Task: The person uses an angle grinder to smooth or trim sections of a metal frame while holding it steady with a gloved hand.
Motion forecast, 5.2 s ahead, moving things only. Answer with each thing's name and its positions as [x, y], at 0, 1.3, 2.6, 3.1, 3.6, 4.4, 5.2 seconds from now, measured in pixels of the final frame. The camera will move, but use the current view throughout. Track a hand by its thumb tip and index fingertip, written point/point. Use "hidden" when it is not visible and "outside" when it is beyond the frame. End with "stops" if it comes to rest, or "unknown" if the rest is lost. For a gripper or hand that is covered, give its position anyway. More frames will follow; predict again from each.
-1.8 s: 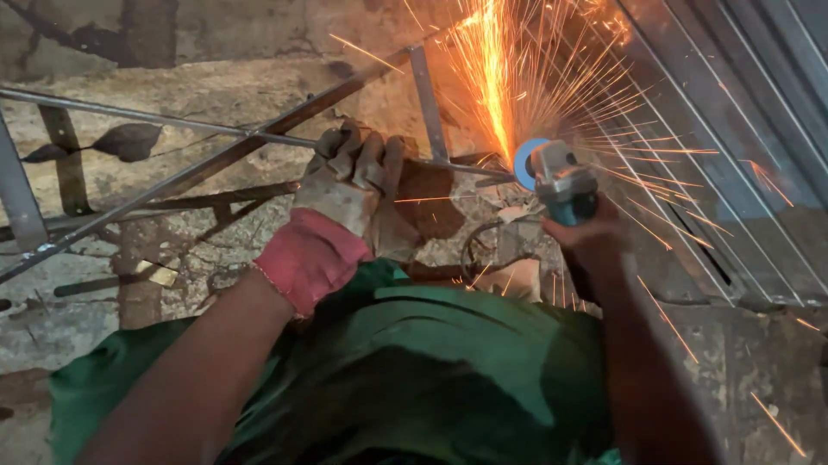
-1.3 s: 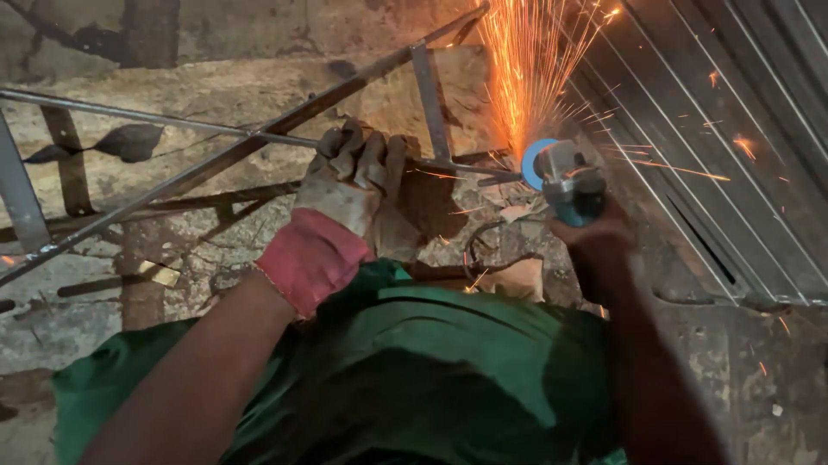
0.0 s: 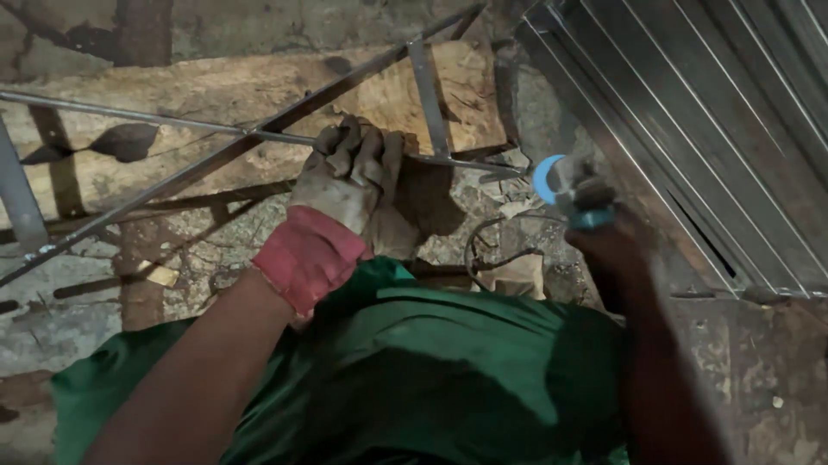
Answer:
angle grinder with blue disc: [578, 194] [557, 186] [561, 190] [561, 185] [601, 184] [512, 160] [489, 163]
left hand: [351, 162]/[352, 148] [358, 226]/[369, 212] [344, 252]/[353, 255] [353, 256]/[356, 262] [378, 180]/[385, 155] [388, 189]/[401, 139] [373, 171]/[379, 137]
right hand: [567, 236]/[595, 211] [553, 234]/[591, 196] [551, 234]/[572, 198] [558, 234]/[580, 206] [586, 228]/[610, 199] [507, 209]/[535, 163] [484, 213]/[515, 176]

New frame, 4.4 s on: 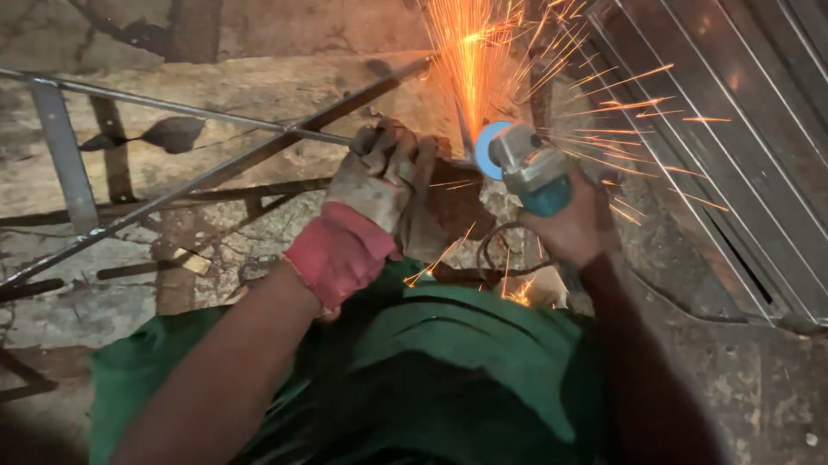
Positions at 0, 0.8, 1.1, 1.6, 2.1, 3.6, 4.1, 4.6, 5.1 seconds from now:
angle grinder with blue disc: [529, 168] [507, 170] [506, 166] [500, 156] [492, 162] [502, 160] [503, 159] [515, 159] [500, 181]
X-shaped metal frame: [292, 130] [277, 126] [279, 130] [273, 131] [274, 129] [268, 131] [280, 133] [262, 137] [270, 137]
left hand: [408, 190]/[424, 142] [392, 172]/[401, 138] [396, 183]/[408, 151] [391, 181]/[404, 142] [379, 165]/[398, 137] [353, 163]/[360, 134] [392, 181]/[402, 152] [338, 163]/[342, 131] [342, 169]/[348, 148]
right hand: [522, 217]/[552, 172] [498, 219]/[531, 184] [496, 215]/[535, 186] [491, 206]/[526, 170] [484, 209]/[519, 170] [492, 207]/[522, 185] [493, 212]/[523, 185] [507, 211]/[548, 174] [499, 232]/[534, 193]

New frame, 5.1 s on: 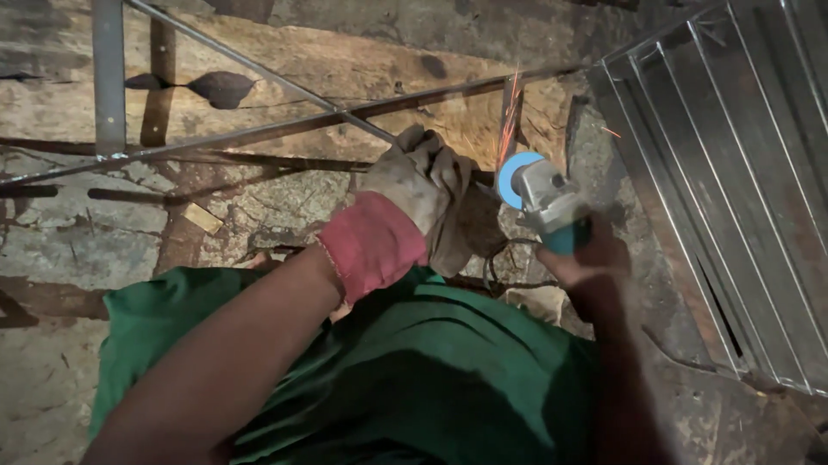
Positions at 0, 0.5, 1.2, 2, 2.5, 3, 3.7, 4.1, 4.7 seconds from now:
angle grinder with blue disc: [547, 201] [548, 198] [540, 213] [540, 203] [553, 198] [617, 205] [591, 90] [594, 87] [584, 80]
X-shaped metal frame: [343, 115] [345, 113] [329, 122] [338, 113] [345, 107] [356, 125] [369, 120] [384, 118] [389, 124]
left hand: [405, 160]/[416, 141] [418, 152]/[431, 138] [435, 190]/[440, 173] [428, 165]/[430, 151] [450, 173]/[454, 166] [436, 178]/[437, 164] [458, 104]/[468, 56] [469, 113]/[489, 73] [476, 110]/[493, 70]
right hand: [538, 251]/[576, 220] [537, 250]/[572, 217] [532, 255]/[554, 224] [540, 250]/[549, 240] [547, 248]/[575, 220] [591, 248]/[626, 219] [568, 144]/[610, 105] [567, 132]/[610, 100] [559, 124]/[617, 87]

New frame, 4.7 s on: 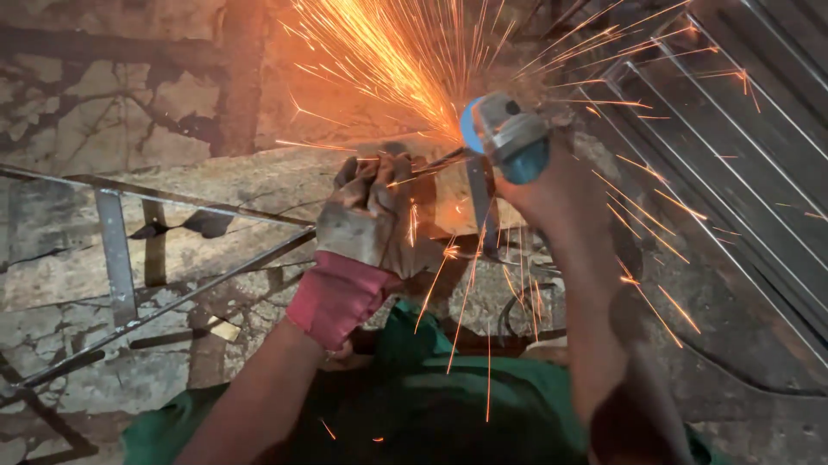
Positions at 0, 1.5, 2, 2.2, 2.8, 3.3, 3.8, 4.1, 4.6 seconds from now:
angle grinder with blue disc: [508, 137] [503, 133] [486, 131] [494, 127] [496, 131] [508, 133] [506, 129] [491, 133] [492, 133]
X-shaped metal frame: [321, 227] [323, 216] [323, 214] [325, 212] [331, 212] [342, 211] [341, 210] [339, 215] [329, 216]
left hand: [400, 195]/[405, 159] [386, 258]/[388, 254] [388, 284]/[397, 287] [383, 270]/[398, 277] [390, 287]/[398, 292] [391, 300]/[397, 297] [384, 307]/[394, 296] [397, 285]/[401, 286] [396, 275]/[395, 283]
right hand: [495, 182]/[545, 134] [491, 176]/[517, 122] [473, 177]/[496, 120] [480, 173]/[508, 112] [479, 174]/[504, 116] [488, 181]/[508, 126] [487, 178]/[517, 121] [473, 178]/[503, 131] [473, 180]/[505, 124]

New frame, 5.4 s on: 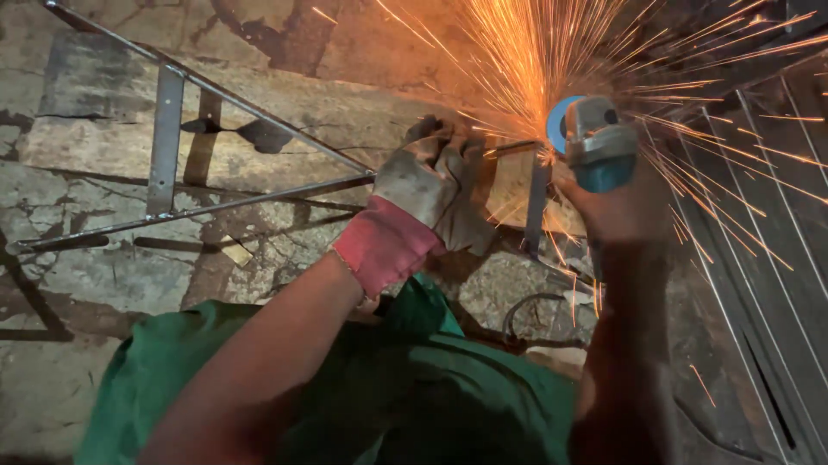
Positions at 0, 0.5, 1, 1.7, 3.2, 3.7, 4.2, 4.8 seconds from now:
angle grinder with blue disc: [595, 143] [606, 140] [619, 148] [599, 148] [588, 145] [595, 146] [602, 148] [596, 137]
X-shaped metal frame: [376, 176] [377, 167] [380, 178] [393, 177] stops
left hand: [424, 260]/[427, 266] [425, 252]/[431, 251] [460, 165]/[477, 127] [477, 182]/[494, 136] [493, 197]/[503, 133] [477, 197]/[488, 139] [481, 191]/[489, 130] [483, 184]/[496, 129]
right hand: [554, 183]/[598, 142] [569, 183]/[620, 147] [590, 194]/[639, 172] [568, 190]/[628, 156] [562, 183]/[633, 147] [559, 186]/[623, 147] stops

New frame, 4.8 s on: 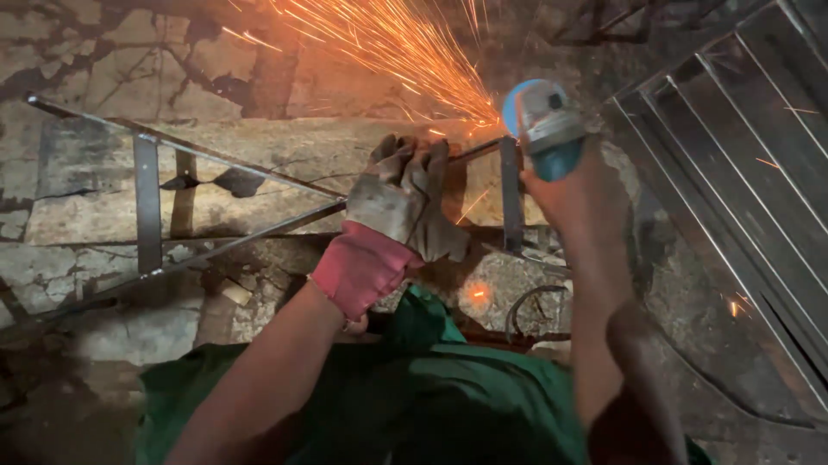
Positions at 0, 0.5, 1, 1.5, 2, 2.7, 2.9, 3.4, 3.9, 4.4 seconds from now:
angle grinder with blue disc: [547, 129] [560, 138] [551, 153] [544, 137] [537, 147] [546, 141] [543, 138] [538, 144] [543, 138] [538, 137]
left hand: [440, 195]/[440, 142] [427, 185]/[436, 150] [429, 188]/[445, 149] [422, 182]/[430, 152] [424, 189]/[431, 152] [421, 190]/[433, 151] [428, 181]/[439, 148] [426, 186]/[433, 149] [439, 209]/[432, 155] [426, 182]/[429, 154]
right hand: [523, 180]/[582, 137] [529, 183]/[589, 137] [528, 196]/[572, 150] [519, 187]/[571, 146] [519, 190]/[574, 144] [532, 196]/[587, 137] [524, 192]/[583, 138] [525, 193]/[579, 138] [521, 189]/[587, 128] [526, 191]/[578, 132]

